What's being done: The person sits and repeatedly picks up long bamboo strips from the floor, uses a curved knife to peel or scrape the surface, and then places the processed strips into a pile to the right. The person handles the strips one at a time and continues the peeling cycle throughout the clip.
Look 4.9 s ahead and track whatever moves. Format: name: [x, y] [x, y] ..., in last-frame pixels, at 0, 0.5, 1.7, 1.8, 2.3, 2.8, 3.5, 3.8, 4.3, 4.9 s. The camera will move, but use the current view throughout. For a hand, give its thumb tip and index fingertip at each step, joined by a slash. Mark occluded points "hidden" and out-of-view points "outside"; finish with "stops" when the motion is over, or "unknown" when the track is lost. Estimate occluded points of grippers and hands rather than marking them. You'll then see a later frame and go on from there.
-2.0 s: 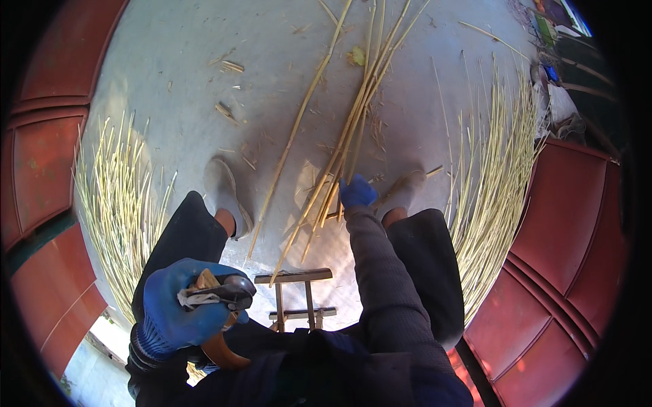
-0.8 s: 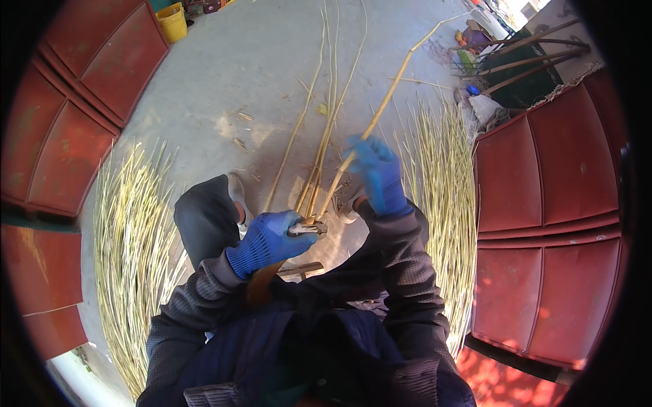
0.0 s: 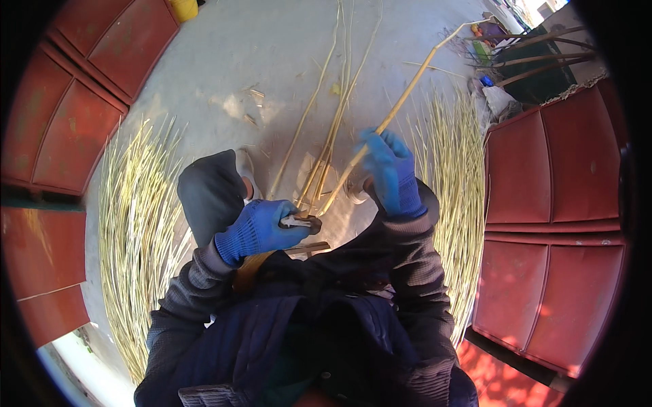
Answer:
curved wooden-handled peeling knife: [267, 249] [269, 242] [216, 135] [228, 140] [292, 201] [260, 157] [126, 100] [214, 129] [264, 149] [253, 173]
long thin bamboo strip: [403, 98] [367, 98] [260, 145] [267, 139] [308, 129] [309, 161] [348, 189] [441, 204] [430, 269] hidden
left hand: [304, 232]/[296, 217] [303, 226]/[293, 212] [218, 83]/[223, 82] [235, 93]/[237, 88] [310, 142]/[309, 149] [271, 115]/[274, 102] [124, 65]/[134, 66] [228, 80]/[235, 88] [299, 118]/[297, 126] [285, 139]/[275, 151]
right hand: [371, 138]/[362, 136] [318, 188]/[313, 185] [391, 299]/[392, 295] [399, 301]/[397, 292] [328, 220]/[330, 213] [357, 261]/[359, 234] [421, 318]/[421, 308] [447, 278]/[448, 272] [422, 304]/[421, 308] [413, 341]/[413, 343]

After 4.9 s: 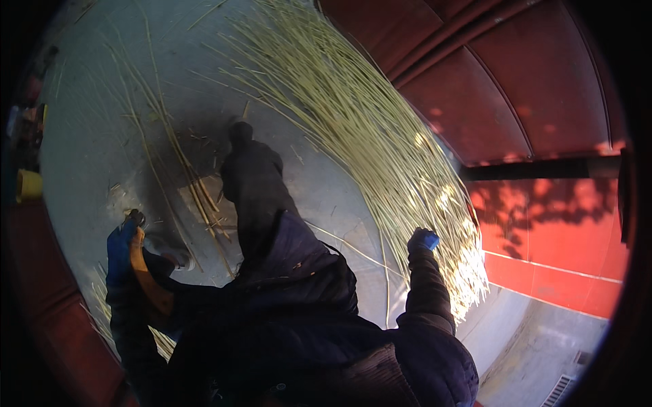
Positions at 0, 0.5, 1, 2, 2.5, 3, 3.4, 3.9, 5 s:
curved wooden-handled peeling knife: [142, 270] [118, 263] [118, 267] [182, 319] [177, 328] [170, 330] [150, 318] [93, 246] [90, 223]
long thin bamboo strip: hidden [120, 156] [162, 142] [50, 193] [40, 233] [43, 274] [46, 248] [19, 233] [80, 219]
left hand: [131, 226]/[138, 238] [102, 223]/[112, 228] [118, 251]/[123, 250] [179, 285]/[181, 282] [174, 295]/[171, 287] [172, 303]/[160, 292] [138, 284]/[134, 277] [61, 201]/[72, 196] [71, 192]/[74, 186]
right hand: [416, 235]/[418, 236] [206, 118]/[212, 112] [219, 209]/[228, 205] [121, 158]/[123, 163] [113, 180]/[111, 184] [123, 253]/[119, 256] [92, 244]/[97, 244] [164, 236]/[160, 232] [350, 270]/[340, 261]

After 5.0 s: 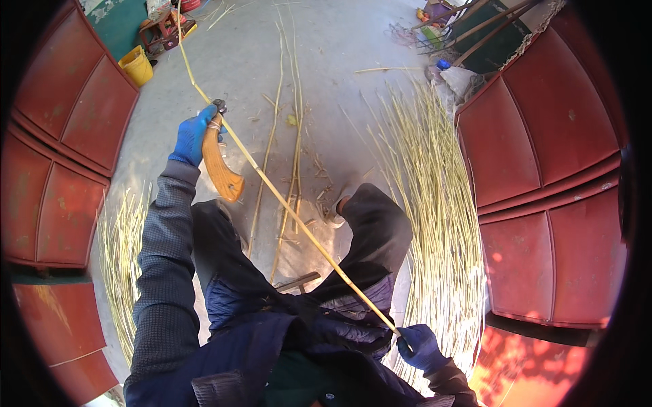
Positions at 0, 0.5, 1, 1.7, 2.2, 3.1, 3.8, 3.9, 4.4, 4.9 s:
curved wooden-handled peeling knife: [213, 156] [271, 210] [183, 131] [220, 183] [212, 182] [215, 208] [206, 206] stops
long thin bamboo strip: [244, 153] [283, 156] [265, 208] [431, 242] [416, 283] hidden hidden hidden hidden hidden
long thicker bamboo strip: [296, 158] [296, 158] [296, 158] [296, 158] [296, 158] [296, 158] [296, 158] [296, 158] [288, 167] [275, 155]
left hand: [220, 118]/[223, 115] [282, 162]/[285, 169] [184, 100]/[187, 91] [240, 147]/[242, 155] [236, 154]/[232, 163] [228, 174]/[226, 180] [214, 199]/[212, 193] [218, 191]/[214, 186] [209, 201]/[214, 192] [216, 189]/[210, 185]
right hand: [396, 336]/[395, 325] [330, 264]/[331, 254] [413, 384]/[416, 380] [437, 322]/[436, 323] [420, 330]/[419, 331] [330, 170]/[337, 170] [288, 242]/[292, 245] [286, 242]/[292, 245] [277, 247]/[289, 251] [269, 212]/[269, 218]

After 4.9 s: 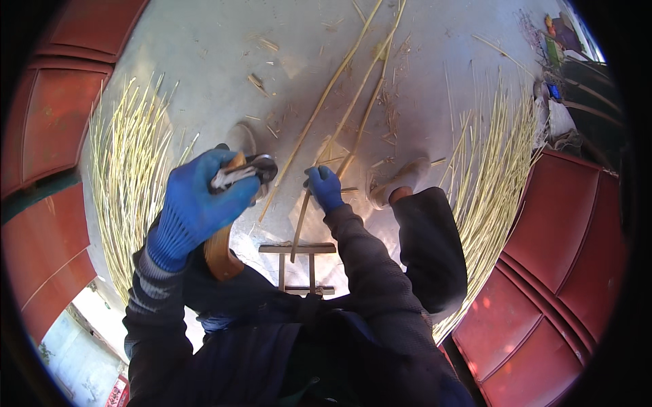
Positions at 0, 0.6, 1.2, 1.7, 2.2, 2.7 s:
curved wooden-handled peeling knife: [226, 214] [255, 339] [252, 351] [255, 359] [244, 355] [169, 196]
long thicker bamboo strip: [351, 107] [426, 58] [457, 66] [490, 56] outside [259, 129]
left hand: [249, 186]/[238, 163] [294, 333]/[289, 309] [295, 350]/[285, 330] [301, 357]/[287, 336] [301, 362]/[269, 327] [151, 109]/[178, 50]
right hand: [310, 170]/[306, 174] [419, 162]/[382, 153] [440, 272]/[401, 231] [431, 398]/[400, 335] [316, 391]/[313, 368] [372, 363]/[377, 362]

